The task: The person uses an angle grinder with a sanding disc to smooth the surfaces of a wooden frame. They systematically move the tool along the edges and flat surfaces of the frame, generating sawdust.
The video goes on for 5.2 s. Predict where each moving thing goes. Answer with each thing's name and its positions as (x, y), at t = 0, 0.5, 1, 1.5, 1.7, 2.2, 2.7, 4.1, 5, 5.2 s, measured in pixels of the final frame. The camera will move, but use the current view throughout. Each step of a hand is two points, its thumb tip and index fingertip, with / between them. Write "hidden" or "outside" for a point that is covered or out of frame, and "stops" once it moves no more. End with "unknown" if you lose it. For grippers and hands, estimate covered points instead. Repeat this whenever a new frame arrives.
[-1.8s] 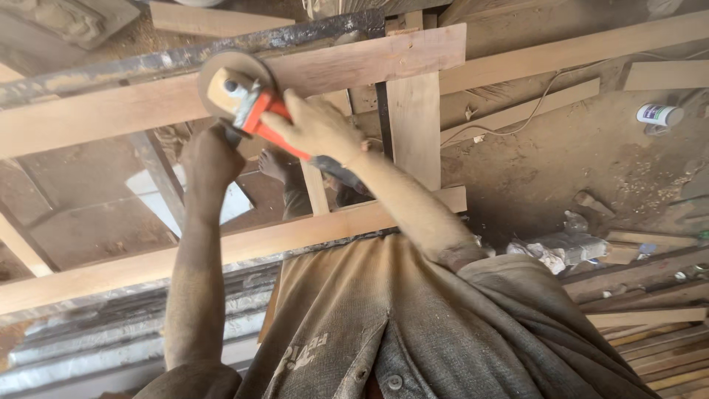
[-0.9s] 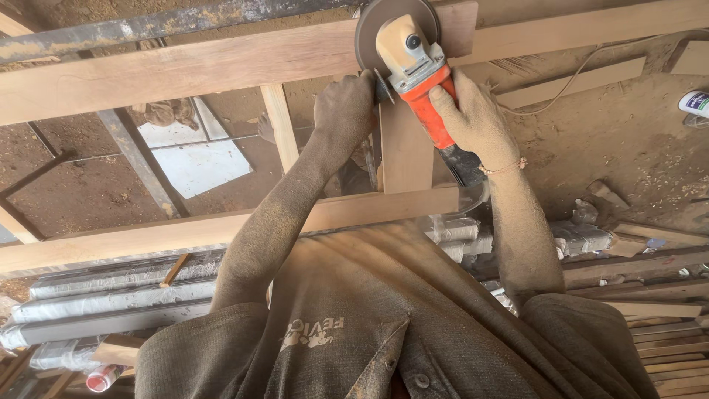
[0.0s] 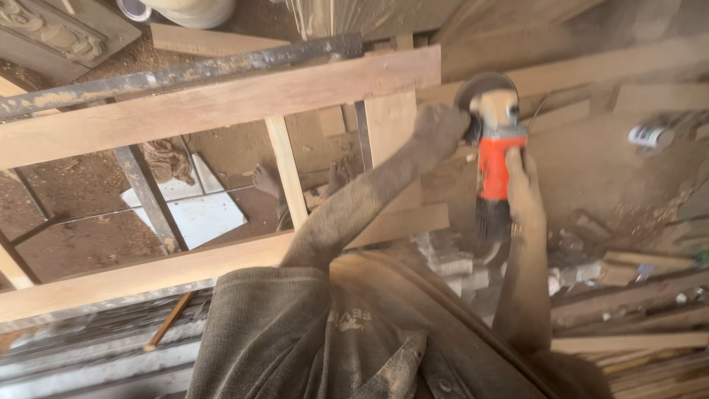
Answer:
orange angle grinder with sanding disc: (498, 154) (414, 141) (433, 136) (430, 136) (420, 125) (444, 119) (375, 112) (432, 229) (448, 259) (448, 223)
left hand: (452, 133)/(456, 129) (361, 145)/(365, 134) (384, 133)/(379, 131) (387, 134)/(381, 132) (374, 124)/(370, 118) (394, 120)/(395, 114) (330, 136)/(332, 116) (384, 225)/(386, 221) (403, 251)/(406, 245) (401, 223)/(402, 220)
right hand: (513, 143)/(493, 142) (418, 137)/(418, 114) (430, 131)/(422, 115) (430, 129)/(422, 118) (421, 118)/(414, 107) (444, 114)/(435, 105) (372, 110)/(383, 101) (438, 223)/(427, 216) (455, 256)/(447, 245) (456, 222)/(447, 211)

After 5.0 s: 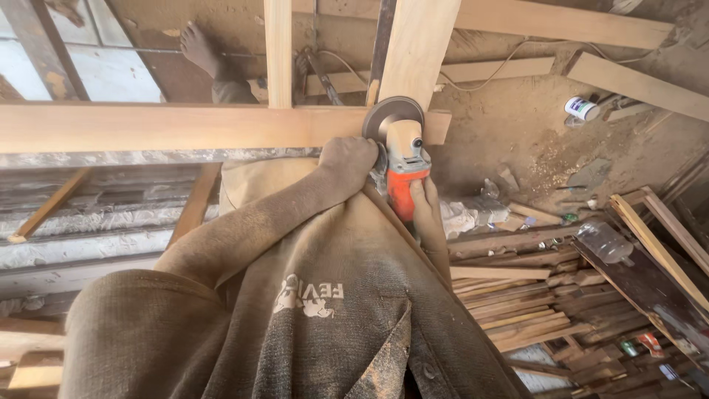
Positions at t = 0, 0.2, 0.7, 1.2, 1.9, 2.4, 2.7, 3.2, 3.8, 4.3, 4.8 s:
orange angle grinder with sanding disc: (407, 177) (418, 135) (440, 94) (397, 219) (455, 62) (407, 189) (405, 247) (413, 264) (411, 292) (426, 256) (352, 222)
left hand: (359, 161)/(362, 154) (363, 125)/(365, 122) (396, 76)/(404, 38) (356, 202)/(360, 195) (402, 64)/(409, 28) (381, 173)/(382, 152) (382, 225)/(390, 210) (396, 121)/(404, 62) (396, 88)/(395, 19) (298, 209)/(319, 174) (8, 211)/outside
right hand: (416, 175)/(408, 163) (430, 135)/(420, 122) (459, 91)/(433, 90) (411, 210)/(400, 196) (473, 61)/(444, 59) (412, 199)/(408, 186) (397, 250)/(405, 236) (405, 254)/(420, 248) (416, 267)/(426, 265) (413, 255)/(421, 245) (333, 228)/(346, 205)

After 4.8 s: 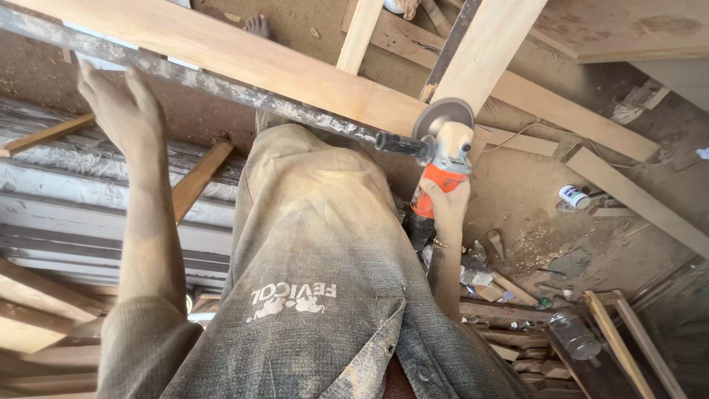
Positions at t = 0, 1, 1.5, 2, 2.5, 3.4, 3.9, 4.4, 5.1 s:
orange angle grinder with sanding disc: (443, 178) (393, 159) (489, 206) (451, 162) (472, 142) (430, 208) (475, 162) (531, 86) (455, 196)
left hand: (147, 76)/(110, 59) (336, 143)/(337, 133) (459, 168)/(468, 164) (400, 144)/(410, 128) (420, 121)/(428, 108) (395, 187)/(397, 183) (434, 143)/(439, 136) (488, 78)/(505, 47) (425, 174)/(436, 156)
right hand: (424, 180)/(439, 162) (373, 168)/(404, 145) (476, 200)/(484, 191) (458, 158)/(467, 140) (479, 135)/(480, 121) (438, 211)/(433, 200) (486, 161)/(477, 154) (547, 85)/(528, 80) (467, 195)/(461, 186)

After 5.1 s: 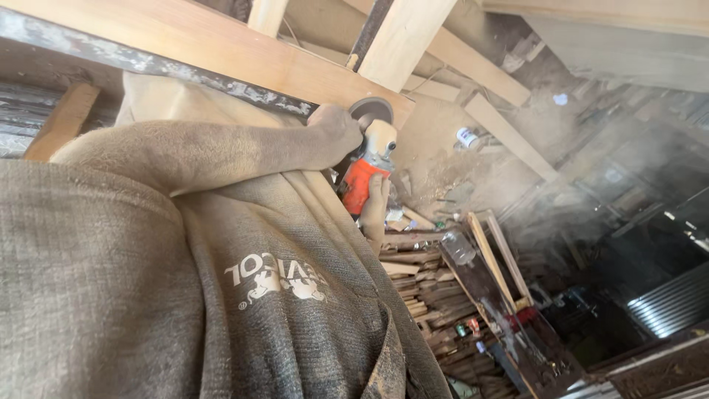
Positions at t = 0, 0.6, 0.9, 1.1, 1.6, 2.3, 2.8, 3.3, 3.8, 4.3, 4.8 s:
orange angle grinder with sanding disc: (366, 174) outside (403, 61) (346, 142) (343, 77) outside outside outside outside outside outside
left hand: (332, 147)/(346, 127) (386, 21)/(395, 2) (342, 57)/(350, 51) (299, 117)/(306, 114) (300, 41)/(304, 37) outside outside outside outside outside outside
right hand: (378, 173)/(374, 162) outside (419, 61)/(403, 58) (359, 139)/(357, 123) (355, 75)/(350, 69) outside outside outside outside outside outside

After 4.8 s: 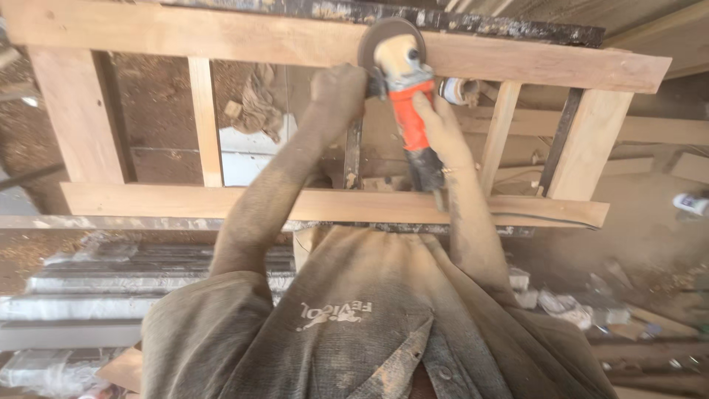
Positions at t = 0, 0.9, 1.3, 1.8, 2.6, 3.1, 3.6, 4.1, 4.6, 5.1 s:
orange angle grinder with sanding disc: (411, 100) (482, 126) (585, 142) (641, 199) (577, 257) (553, 145) (547, 117) (560, 115) (566, 119) (476, 106)
left hand: (354, 100)/(358, 93) (427, 132)/(425, 125) (517, 137)/(521, 130) (581, 177)/(583, 175) (536, 233)/(537, 225) (491, 144)/(491, 138) (484, 125)/(483, 122) (496, 120)/(496, 112) (499, 120)/(504, 111) (407, 120)/(422, 98)
right hand: (419, 96)/(408, 95) (493, 122)/(486, 118) (606, 134)/(580, 132) (663, 195)/(634, 187) (590, 260)/(570, 248) (572, 142)/(553, 139) (563, 120)/(543, 124) (575, 105)/(552, 108) (579, 108)/(557, 108) (493, 99)/(487, 101)

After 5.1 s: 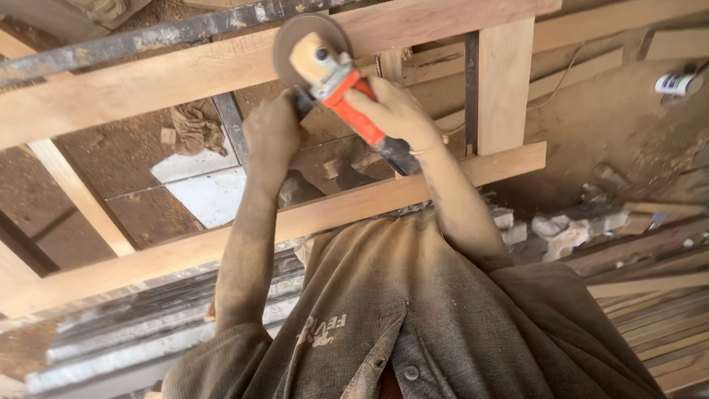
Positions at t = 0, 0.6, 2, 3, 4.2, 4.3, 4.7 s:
orange angle grinder with sanding disc: (348, 94) (434, 126) (421, 259) (468, 229) (115, 151) (67, 162) (124, 150)
left hand: (289, 127)/(297, 99) (372, 142)/(373, 134) (377, 253)/(382, 239) (423, 225)/(425, 210) (84, 161)/(87, 158) (48, 182)/(44, 179) (100, 179)/(96, 173)
right hand: (348, 91)/(355, 87) (442, 128)/(429, 136) (430, 261)/(421, 248) (483, 232)/(466, 219) (79, 160)/(107, 154) (34, 173)/(77, 157) (93, 165)/(143, 151)

